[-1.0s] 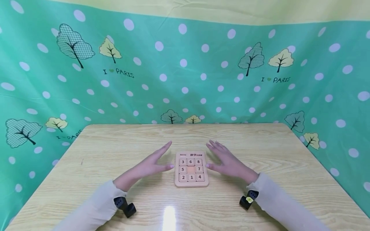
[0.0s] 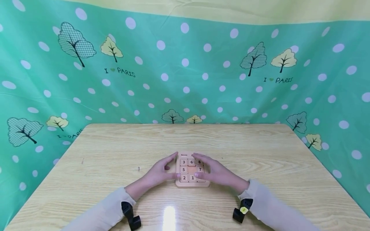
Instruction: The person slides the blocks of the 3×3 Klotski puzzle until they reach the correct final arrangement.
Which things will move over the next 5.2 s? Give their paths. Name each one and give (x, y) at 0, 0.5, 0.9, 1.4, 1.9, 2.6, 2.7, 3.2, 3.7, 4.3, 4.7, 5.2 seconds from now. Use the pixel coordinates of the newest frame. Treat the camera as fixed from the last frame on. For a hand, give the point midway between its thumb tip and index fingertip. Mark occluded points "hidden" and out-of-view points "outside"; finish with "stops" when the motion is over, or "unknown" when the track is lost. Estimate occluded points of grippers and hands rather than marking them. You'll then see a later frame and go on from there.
wooden tile number 5: (184, 170) (184, 170) (184, 170) (184, 170) (185, 170) (185, 169) (185, 169) (186, 169) (191, 169) (192, 169) hidden hidden
right hand: (191, 165) (188, 169) (183, 169) (181, 170) (179, 172) (178, 170) (178, 170) (179, 170) (184, 171) (186, 170) (185, 167) (183, 165)

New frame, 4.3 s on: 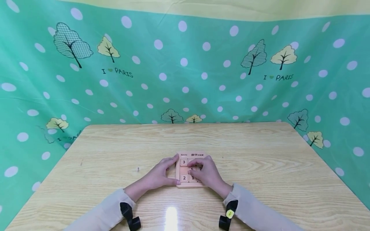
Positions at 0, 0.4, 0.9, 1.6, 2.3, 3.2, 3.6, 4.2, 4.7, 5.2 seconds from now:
wooden tile number 3: (184, 162) (184, 162) (184, 162) (184, 163) (184, 166) (184, 170) stops
right hand: (186, 171) (185, 167) (183, 165) (183, 165) (183, 166) (184, 171) (185, 168) (192, 162) stops

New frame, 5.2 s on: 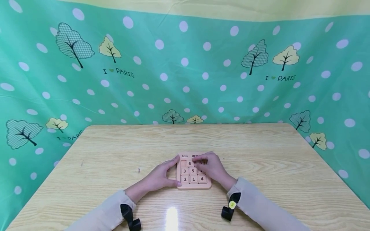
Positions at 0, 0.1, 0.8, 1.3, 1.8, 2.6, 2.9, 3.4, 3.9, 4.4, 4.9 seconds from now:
wooden tile number 8: (200, 163) (200, 163) (200, 163) (200, 163) (200, 163) (198, 163) (194, 163) stops
right hand: (191, 164) (191, 164) (186, 164) (196, 163) (202, 163) (200, 164) (196, 165) (193, 164) (198, 168) (201, 172) (201, 172)

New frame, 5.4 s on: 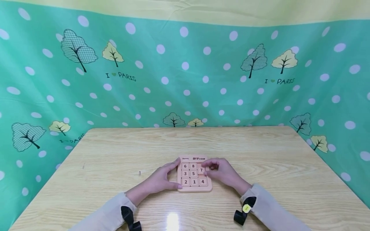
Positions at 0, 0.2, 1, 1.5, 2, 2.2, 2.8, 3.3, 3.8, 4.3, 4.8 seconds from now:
wooden tile number 4: (203, 182) (203, 182) (203, 182) (203, 182) (203, 181) (203, 181) (202, 175) (201, 173) (202, 173) hidden hidden
right hand: (201, 171) (201, 169) (200, 167) (201, 177) (202, 182) (202, 182) (201, 176) (200, 174) (196, 177) (190, 182) (188, 183)

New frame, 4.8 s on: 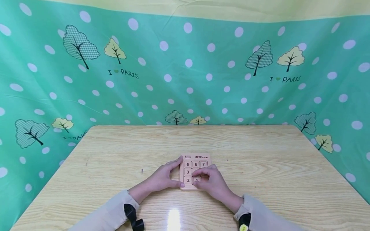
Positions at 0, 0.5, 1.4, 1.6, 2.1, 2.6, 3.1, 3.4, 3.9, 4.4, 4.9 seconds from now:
wooden tile number 1: (197, 180) (197, 180) (201, 180) (203, 180) stops
right hand: (190, 182) (190, 183) (194, 183) (196, 183) (198, 182) (199, 182) (193, 181) (189, 181) (183, 182) stops

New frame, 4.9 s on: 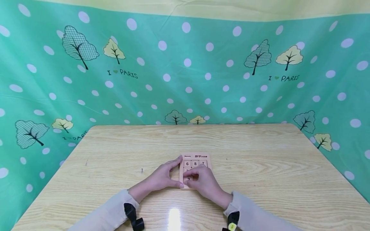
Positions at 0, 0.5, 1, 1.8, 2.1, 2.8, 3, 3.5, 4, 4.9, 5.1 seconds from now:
wooden tile number 3: (187, 171) (187, 171) (187, 171) (187, 171) (188, 172) (187, 180) stops
wooden tile number 2: (188, 180) (195, 179) stops
right hand: (182, 181) (188, 181) (190, 180) (188, 173) (188, 174) (189, 179) (189, 180) (189, 171) (189, 164) (188, 168) (188, 170)

